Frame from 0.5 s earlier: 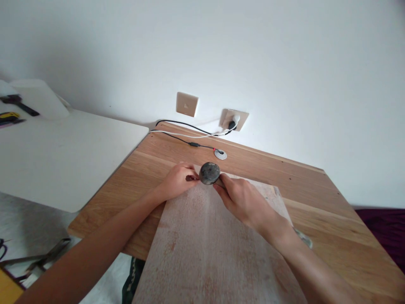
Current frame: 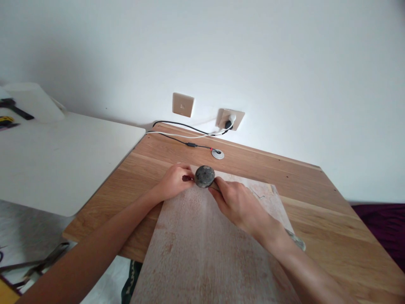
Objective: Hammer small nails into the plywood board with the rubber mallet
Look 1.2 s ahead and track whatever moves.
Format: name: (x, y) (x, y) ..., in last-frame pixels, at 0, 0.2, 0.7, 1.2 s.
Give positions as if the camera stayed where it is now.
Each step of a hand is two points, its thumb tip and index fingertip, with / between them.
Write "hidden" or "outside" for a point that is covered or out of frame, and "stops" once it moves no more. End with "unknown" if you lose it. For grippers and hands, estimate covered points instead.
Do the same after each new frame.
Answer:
rubber mallet: (215, 186) (214, 189) (258, 252) (263, 258)
right hand: (212, 189)/(213, 194) (211, 192)/(214, 199) (255, 240)/(245, 239) (263, 247)/(246, 240)

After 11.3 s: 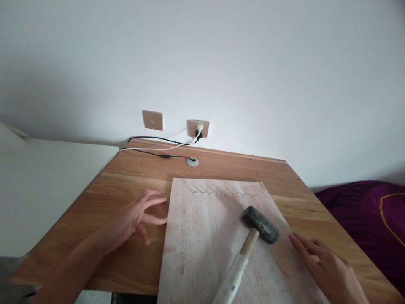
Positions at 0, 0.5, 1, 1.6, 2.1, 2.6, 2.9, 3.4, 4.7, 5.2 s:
rubber mallet: (245, 252) (245, 252) (245, 252) (218, 261) (229, 274) (232, 284) (237, 281) stops
plywood board: (227, 238) (204, 239) (201, 243) stops
small nail: (194, 193) (194, 193) (194, 193) hidden hidden (173, 195) (175, 194) (174, 195) (181, 211) (181, 211)
small nail: (202, 193) (202, 193) (202, 193) (202, 193) (202, 193) (202, 193) (202, 193) (202, 193) (183, 195) (183, 196)
small nail: (244, 195) (244, 195) (244, 195) (244, 195) (244, 195) (244, 195) (244, 195) (244, 195) (244, 195) (228, 200)
small nail: (254, 196) (254, 196) (254, 196) (254, 196) (254, 196) (254, 196) (254, 196) (237, 200) (216, 230) (216, 230)
left hand: (150, 190)/(162, 191) (130, 200)/(139, 197) (136, 196)/(138, 185) (181, 189)/(180, 189) (175, 197)/(176, 194) (173, 197)/(174, 196) (175, 196)/(174, 197) (171, 196)/(173, 199) (182, 196)/(184, 195) (179, 195)/(187, 199)
right hand: (300, 248)/(287, 238) (280, 259)/(269, 249) (285, 251)/(275, 238) (231, 258)/(212, 251) (239, 270)/(223, 262) (237, 288)/(228, 264) (242, 204)/(245, 211) (237, 197)/(241, 204) (223, 195)/(232, 204) (229, 198)/(229, 203)

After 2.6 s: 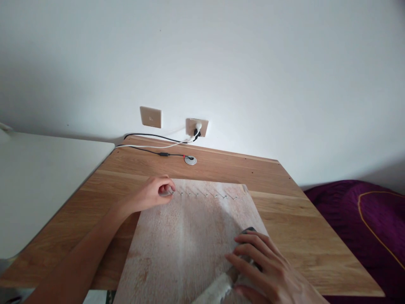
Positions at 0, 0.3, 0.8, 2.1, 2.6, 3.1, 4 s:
small nail: (172, 193) (174, 192) (173, 192) (181, 208) stops
small nail: (181, 193) (181, 193) (181, 193) (182, 193) (182, 194) (183, 195) (195, 245)
small nail: (224, 197) (224, 197) (224, 197) (224, 197) (224, 198) (210, 216) (201, 230)
small nail: (235, 198) (235, 198) (234, 198) (215, 227) stops
left hand: (172, 195)/(173, 194) (174, 194)/(173, 195) (170, 194)/(172, 197) (181, 194)/(183, 193) (179, 193)/(186, 196) (185, 193)/(180, 196) (190, 195)/(191, 195)
right hand: (236, 280)/(227, 258) (239, 201)/(242, 208) (234, 195)/(238, 202) (221, 192)/(230, 201) (226, 196)/(227, 201) (210, 215)/(214, 220) (215, 195)/(220, 200)

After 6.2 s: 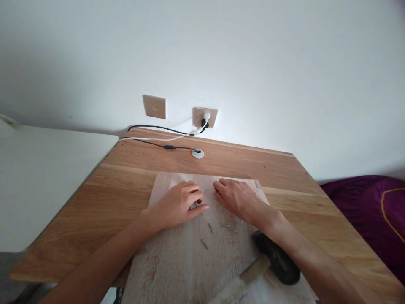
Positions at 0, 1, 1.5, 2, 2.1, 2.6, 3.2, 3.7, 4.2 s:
plywood board: (210, 237) (210, 237) (210, 237) (210, 237) (210, 237) (211, 242) (169, 241) (140, 235) (125, 239)
small nail: hidden (206, 190) (208, 192) (188, 243) (188, 243) (188, 243) hidden hidden hidden
small nail: (215, 192) (214, 190) (214, 219) (214, 219) (214, 219) (214, 219) hidden hidden hidden
left hand: (207, 204)/(198, 206) (208, 191)/(204, 192) (211, 194)/(205, 194) (190, 253)/(182, 238) (174, 247)/(172, 238) (146, 259)/(153, 234) (99, 243)/(105, 221) (63, 218)/(66, 218) unknown
right hand: (218, 190)/(219, 195) (214, 191)/(216, 198) (215, 212)/(216, 215) (260, 219)/(261, 230) (275, 222)/(274, 228) (292, 243)/(284, 237) (247, 249)/(242, 245) (208, 241)/(203, 237) (214, 261)/(201, 258)

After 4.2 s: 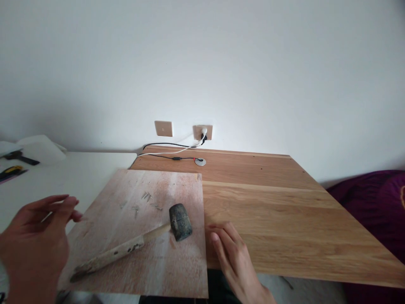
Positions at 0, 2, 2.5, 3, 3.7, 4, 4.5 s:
plywood board: (150, 220) (151, 221) (150, 222) (158, 223) (177, 225) (187, 225) (203, 226)
right hand: (214, 235)/(205, 236) (243, 212)/(217, 204) (242, 211)/(215, 204) (250, 212)/(221, 203) (278, 219)/(238, 204) (280, 219)/(241, 204) (283, 220)/(247, 204)

